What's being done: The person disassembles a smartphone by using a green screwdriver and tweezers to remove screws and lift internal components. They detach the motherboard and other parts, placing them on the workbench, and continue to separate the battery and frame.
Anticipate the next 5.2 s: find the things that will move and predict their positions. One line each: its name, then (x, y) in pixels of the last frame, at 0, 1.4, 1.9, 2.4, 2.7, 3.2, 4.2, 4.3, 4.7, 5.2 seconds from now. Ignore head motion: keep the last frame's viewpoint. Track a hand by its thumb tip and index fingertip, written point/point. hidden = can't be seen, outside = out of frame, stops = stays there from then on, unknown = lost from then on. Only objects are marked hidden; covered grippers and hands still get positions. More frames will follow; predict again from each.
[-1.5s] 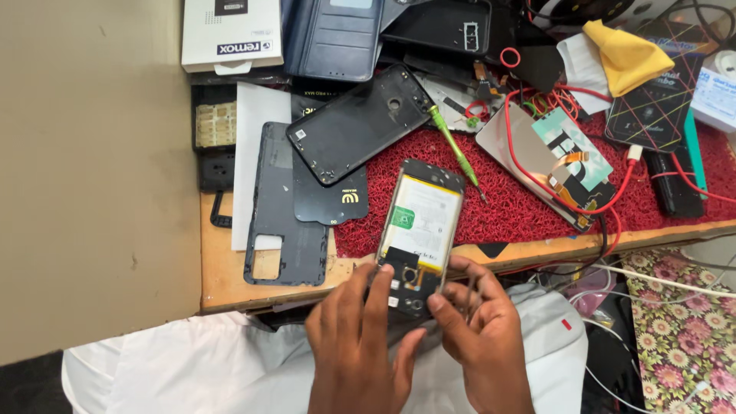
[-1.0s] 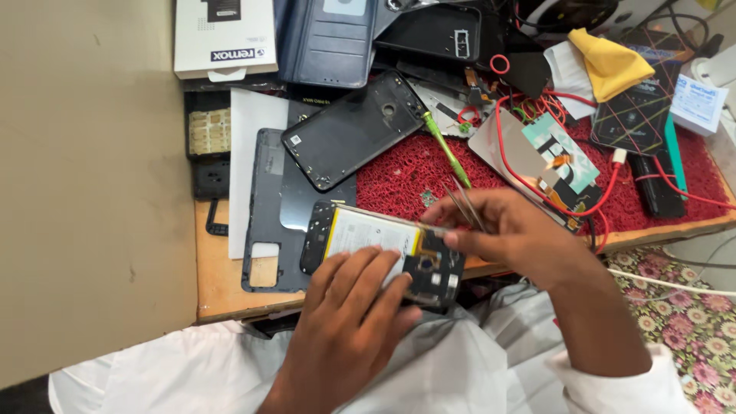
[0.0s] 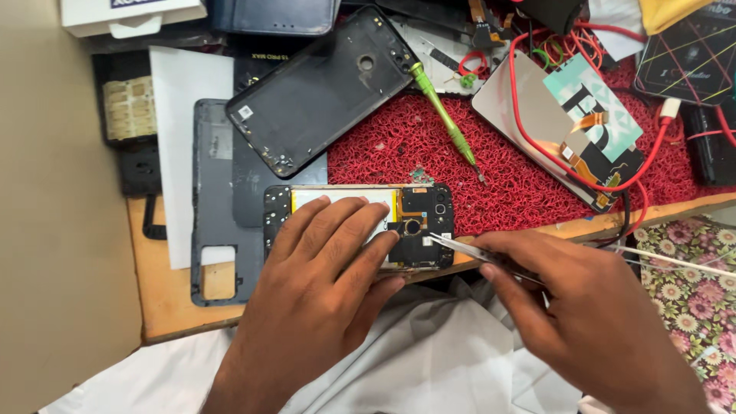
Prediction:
metal tweezers: (485, 256) (467, 264) (468, 264) (469, 259) (470, 260) (453, 265) (508, 219) (521, 220) (535, 232) (536, 198)
left hand: (397, 284)/(384, 236) (398, 286)/(398, 232) (398, 289)/(398, 234) (400, 290)/(399, 234) (398, 290)/(398, 232) (399, 282)/(397, 223) (407, 224)/(411, 190) (411, 238)/(412, 194) (416, 221)/(418, 203) (405, 221)/(416, 183)
right hand: (491, 277)/(483, 246) (468, 287)/(467, 252) (469, 285)/(466, 254) (470, 276)/(469, 248) (467, 278)/(461, 250) (450, 281)/(457, 249) (510, 240)/(516, 206) (530, 242)/(531, 216) (535, 242)/(543, 221) (522, 194)/(534, 182)

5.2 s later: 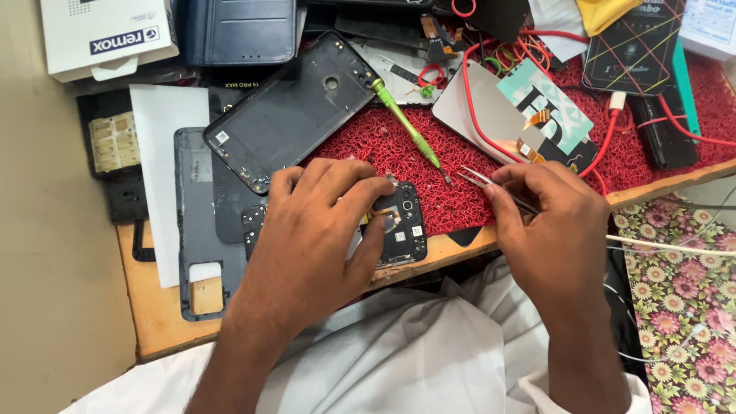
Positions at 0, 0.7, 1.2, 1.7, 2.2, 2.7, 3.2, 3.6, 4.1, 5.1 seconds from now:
opened smartphone with white battery: (336, 231) (338, 232) (343, 230) (345, 229) (347, 226) (348, 226) (348, 226) (347, 225) (350, 222) hidden
metal tweezers: (501, 192) (483, 175) (484, 180) (497, 199) stops
green screwdriver: (411, 130) (411, 130) (411, 130) (451, 109) (430, 197) (427, 207) (426, 209) (405, 222) (403, 223) (443, 223)
left hand: (379, 224)/(386, 187) (392, 277)/(376, 225) (386, 272)/(384, 212) (391, 271)/(389, 209) (394, 273)/(389, 207) (397, 273)/(389, 209) (396, 272)/(391, 210) (397, 273)/(395, 204) (399, 275)/(394, 211) unknown
right hand: (489, 189)/(499, 177) (469, 169)/(476, 159) (460, 162)/(474, 138) (449, 95)/outside (438, 193)/(455, 154) (426, 202)/(450, 171) (430, 204)/(452, 177) (417, 214)/(495, 229) (421, 210)/(425, 187) (449, 229)/(446, 189)

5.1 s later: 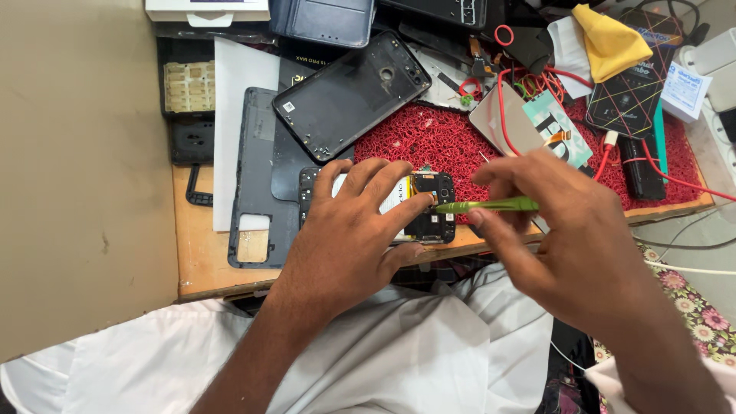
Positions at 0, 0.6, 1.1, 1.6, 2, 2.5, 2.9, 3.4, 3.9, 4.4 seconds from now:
metal tweezers: (521, 196) (521, 196) (521, 196) (521, 196) (521, 196) (521, 196) (521, 196) (521, 196) (505, 196) (533, 226)
green screwdriver: (483, 206) (473, 238) (482, 237) (474, 243) (508, 218) (464, 165) (474, 164) (481, 165) stops
black motherboard cover: (434, 209) (434, 209) (434, 209) (434, 209) (434, 209) (434, 209) (430, 203) (434, 191) (430, 195) (431, 197)
right hand: (479, 216)/(482, 181) (483, 242)/(480, 237) (485, 244)/(489, 235) (478, 253)/(485, 242) (510, 226)/(520, 217) (458, 177)/(466, 168) (484, 203)/(498, 189) (495, 205)/(512, 176) (504, 211)/(507, 185) (532, 240)/(542, 229)

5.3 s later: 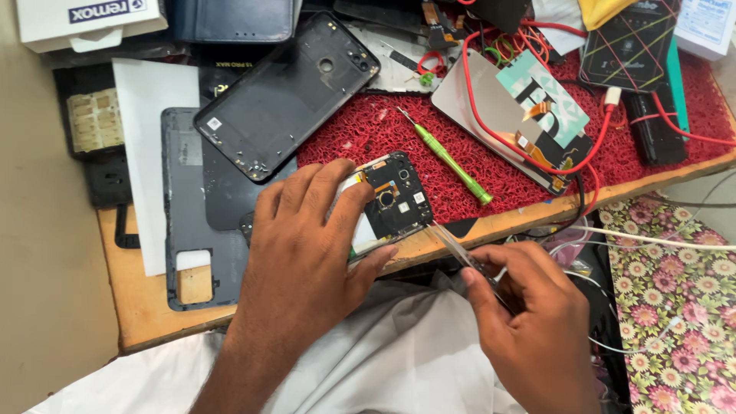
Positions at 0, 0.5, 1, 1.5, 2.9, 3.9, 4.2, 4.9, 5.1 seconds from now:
opened smartphone with white battery: (340, 215) (341, 215) (338, 215) (341, 216) (344, 214) (351, 232) (351, 226) (349, 222) (346, 222)
metal tweezers: (470, 265) (460, 263) (444, 257) (464, 260) (518, 214) (426, 139) (414, 167) (427, 172) (429, 171)
black motherboard cover: (398, 197) (398, 197) (396, 197) (401, 194) (452, 170) (392, 66) stops
fingerprint sensor with orange flex cable: (386, 198) (386, 198) (386, 198) (386, 198) (386, 198) (386, 198) (386, 198) (394, 184) (394, 183)
left hand: (391, 255)/(360, 187) (390, 255)/(359, 186) (393, 250)/(357, 178) (398, 236)/(358, 171) (375, 194)/(366, 182) (388, 271)/(356, 190) (395, 264)/(364, 186) (392, 228)/(355, 163) (383, 188)/(362, 165)
right hand: (469, 273)/(478, 256) (456, 270)/(465, 254) (436, 266)/(442, 253) (454, 267)/(461, 256) (474, 184)/(484, 170) (451, 188)/(440, 166) (441, 212)/(438, 193) (436, 211)/(441, 189) (429, 208)/(433, 191)

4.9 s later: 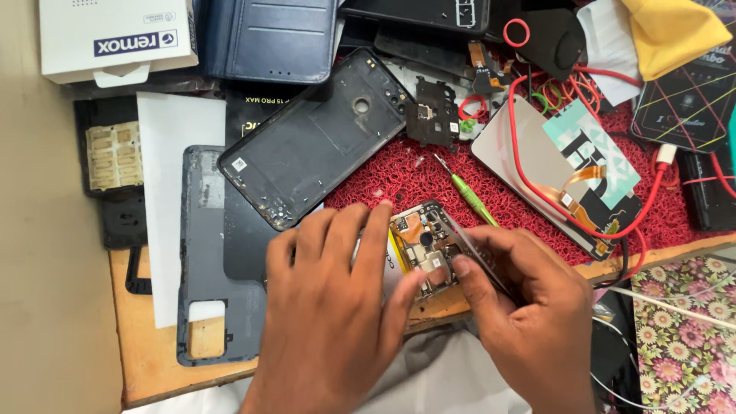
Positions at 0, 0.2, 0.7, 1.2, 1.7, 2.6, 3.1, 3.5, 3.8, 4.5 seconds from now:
opened smartphone with white battery: (370, 267) (367, 267) (369, 263) (364, 262) (364, 259) (364, 262) (368, 271) (371, 256) (399, 297) outside
metal tweezers: (477, 258) (473, 251) (479, 254) (463, 236) (469, 234) (473, 234) (496, 220) (496, 293) (480, 305) outside
fingerprint sensor with orange flex cable: (425, 238) (425, 237) (422, 235) (425, 234) (427, 230) (380, 177) (289, 151) stops
left hand: (418, 282)/(384, 210) (412, 239)/(390, 212) (397, 228)/(394, 210) (395, 214)/(408, 187) (403, 218)/(420, 183) (367, 152)/(368, 116) (368, 241)/(339, 186) (400, 304)/(381, 207) (424, 346)/(373, 247) outside/(399, 413)
right hand: (464, 261)/(471, 238) (456, 257)/(462, 238) (453, 255)/(460, 234) (438, 230)/(444, 209) (441, 229)/(444, 203) (443, 227)/(450, 204) (473, 223)/(465, 210) (463, 287)/(469, 248) (440, 313)/(444, 257) outside/(458, 364)

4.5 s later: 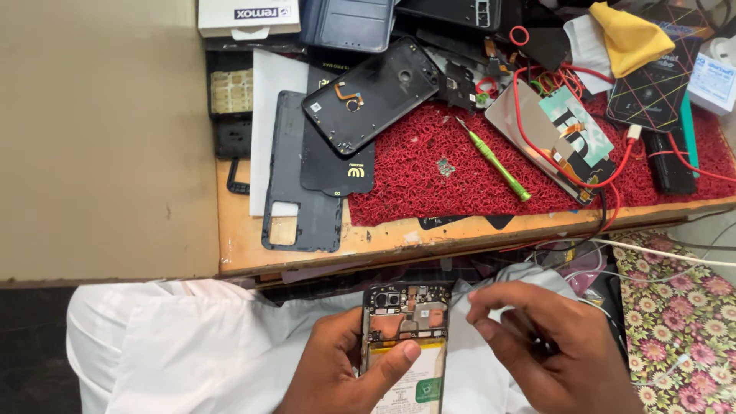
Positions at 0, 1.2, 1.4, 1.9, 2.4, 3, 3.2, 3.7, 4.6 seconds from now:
opened smartphone with white battery: (405, 362) (410, 376) (413, 380) (416, 389) (425, 391) (427, 400) (426, 399) (424, 399) (426, 391)
metal tweezers: (517, 330) (459, 328) (456, 330) (472, 337) (532, 355) (528, 360) (528, 360) (524, 360) (529, 384)
left hand: (414, 350)/(420, 326) (425, 365)/(429, 357) (427, 368)/(428, 360) (432, 380)/(430, 371) (433, 389)/(450, 366) (436, 394)/(446, 370) (436, 394)/(448, 372) (434, 393)/(444, 372) (438, 388)/(449, 367)
right hand: (479, 342)/(470, 287) (478, 336)/(462, 314) (476, 341)/(461, 321) (475, 353)/(462, 327) (539, 380)/(528, 347) (545, 380)/(532, 348) (547, 382)/(531, 347) (543, 381)/(530, 350) (520, 405)/(517, 374)

